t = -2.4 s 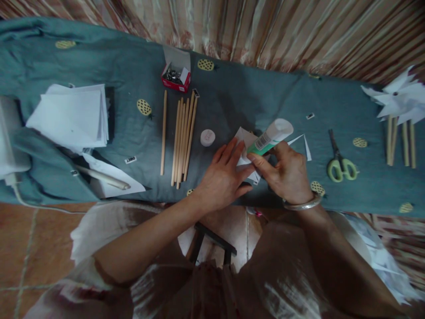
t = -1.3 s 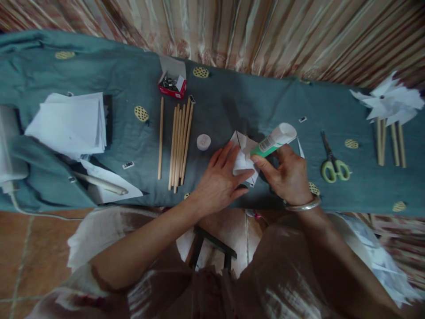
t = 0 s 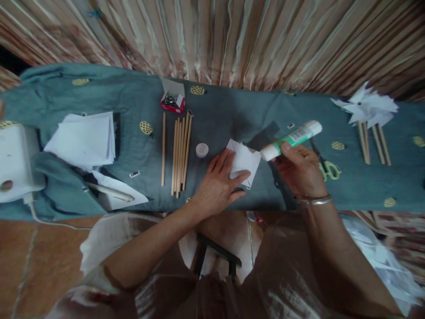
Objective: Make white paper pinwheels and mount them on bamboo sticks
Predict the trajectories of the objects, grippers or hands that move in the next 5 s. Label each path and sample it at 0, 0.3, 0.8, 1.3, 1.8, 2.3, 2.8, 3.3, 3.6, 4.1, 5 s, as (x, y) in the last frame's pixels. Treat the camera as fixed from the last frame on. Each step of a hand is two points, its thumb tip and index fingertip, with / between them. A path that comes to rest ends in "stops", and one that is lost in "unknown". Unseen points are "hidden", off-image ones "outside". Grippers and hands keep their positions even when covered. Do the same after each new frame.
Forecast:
green and white glue stick: (291, 140) (299, 143) (279, 151) (263, 154) (258, 157) (249, 161) (222, 148) (143, 132) (147, 136) stops
white glue stick cap: (202, 150) (205, 151) (214, 152) (223, 161) (222, 162) (221, 165) (197, 159) (129, 145) (137, 152) stops
left hand: (244, 194)/(248, 175) (215, 160)/(217, 141) (219, 157)/(213, 148) (230, 167)/(222, 156) (229, 168)/(221, 156) (230, 174)/(221, 160) (213, 159)/(206, 150) (139, 140)/(131, 138) (212, 173)/(214, 167) (240, 183)/(240, 179) (241, 183)/(244, 178)
right hand: (280, 145)/(276, 150) (302, 141)/(293, 147) (281, 152)/(275, 154) (266, 156)/(262, 156) (260, 161)/(258, 155) (246, 163)/(244, 163) (237, 166)/(233, 160) (259, 169)/(255, 166) (260, 173)/(249, 168) (258, 175)/(247, 168) (248, 177)/(246, 178)

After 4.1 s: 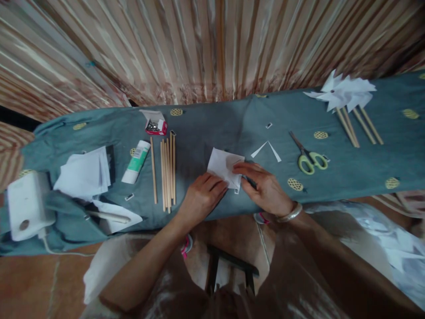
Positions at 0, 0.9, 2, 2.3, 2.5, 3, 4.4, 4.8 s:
left hand: (226, 190)/(226, 186) (226, 190)/(229, 185) (227, 191)/(231, 187) (227, 190)/(231, 186) (227, 191)/(231, 187) (228, 191)/(230, 186) (212, 183)/(222, 178) (212, 177)/(214, 179)
right hand: (243, 180)/(231, 175) (233, 183)/(231, 184) (232, 183)/(233, 183) (233, 182)/(231, 180) (236, 183)/(226, 179) (234, 186)/(222, 180) (245, 176)/(236, 166) (241, 179)/(233, 174)

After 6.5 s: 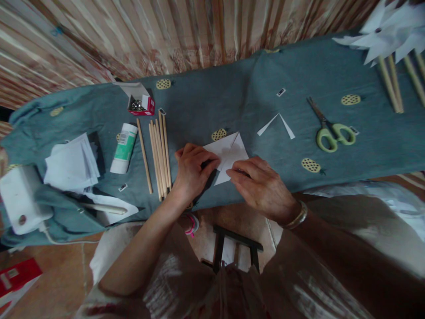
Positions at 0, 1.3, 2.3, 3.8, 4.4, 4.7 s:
left hand: (218, 159)/(218, 164) (219, 160)/(219, 164) (233, 182)/(230, 176) (231, 186)/(230, 185) (226, 188)/(227, 186) (225, 188)/(229, 183)
right hand: (234, 179)/(227, 176) (235, 169)/(223, 163) (248, 155)/(235, 149) (246, 177)/(242, 176) (239, 180)/(237, 180) (234, 175)/(231, 175)

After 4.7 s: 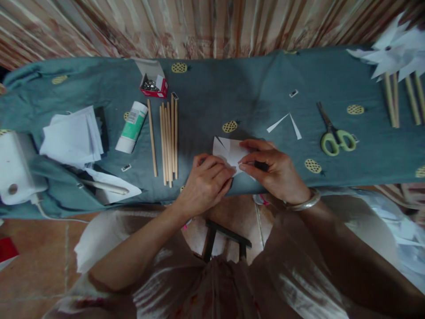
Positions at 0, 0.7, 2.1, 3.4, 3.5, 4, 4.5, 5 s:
left hand: (232, 177)/(236, 174) (234, 179)/(239, 175) (236, 177)/(236, 178) (215, 157)/(225, 156) (225, 165)/(232, 162) (236, 175)/(235, 173) (235, 180)/(232, 181) (237, 183)/(240, 174)
right hand: (241, 166)/(238, 166) (238, 163)/(238, 166) (235, 170)/(222, 163) (254, 158)/(247, 151) (254, 160)/(246, 153) (261, 171)/(244, 159) (249, 174)/(246, 174) (241, 166)/(239, 170)

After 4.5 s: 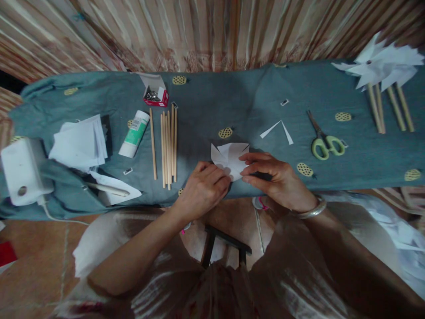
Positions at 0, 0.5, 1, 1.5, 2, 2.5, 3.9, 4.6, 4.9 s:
white glue stick cap: (127, 151) (127, 151) (127, 151) (127, 151) (127, 151) (127, 151) (127, 151) (127, 151) (136, 152)
left hand: (230, 182)/(228, 184) (232, 186)/(235, 177) (231, 185)/(233, 183) (218, 166)/(221, 164) (223, 164)/(223, 166) (224, 163)/(224, 166) (223, 162)/(223, 167) (220, 163)/(217, 166) (143, 134)/(141, 130)
right hand: (244, 177)/(241, 177) (236, 170)/(234, 173) (234, 168)/(233, 172) (236, 168)/(234, 171) (237, 169)/(234, 172) (235, 169)/(234, 172) (233, 166)/(231, 170) (233, 164)/(235, 166) (242, 155)/(241, 158)

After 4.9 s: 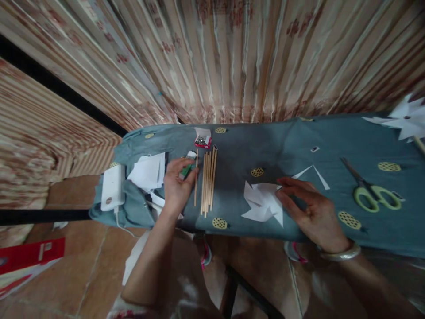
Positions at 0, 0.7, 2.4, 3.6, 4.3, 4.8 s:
green and white glue stick: (187, 167) (241, 172) (290, 192) (285, 194) (287, 195) (285, 191)
white glue stick cap: (188, 181) (227, 195) (231, 180) stops
left hand: (196, 169)/(195, 165) (235, 186)/(236, 189) (271, 219)/(265, 198) (266, 210)/(265, 197) stops
right hand: (278, 196)/(276, 197) (273, 196)/(265, 184) (268, 203)/(271, 196) (266, 206)/(269, 200) (268, 207)/(278, 208) (265, 203)/(274, 201)

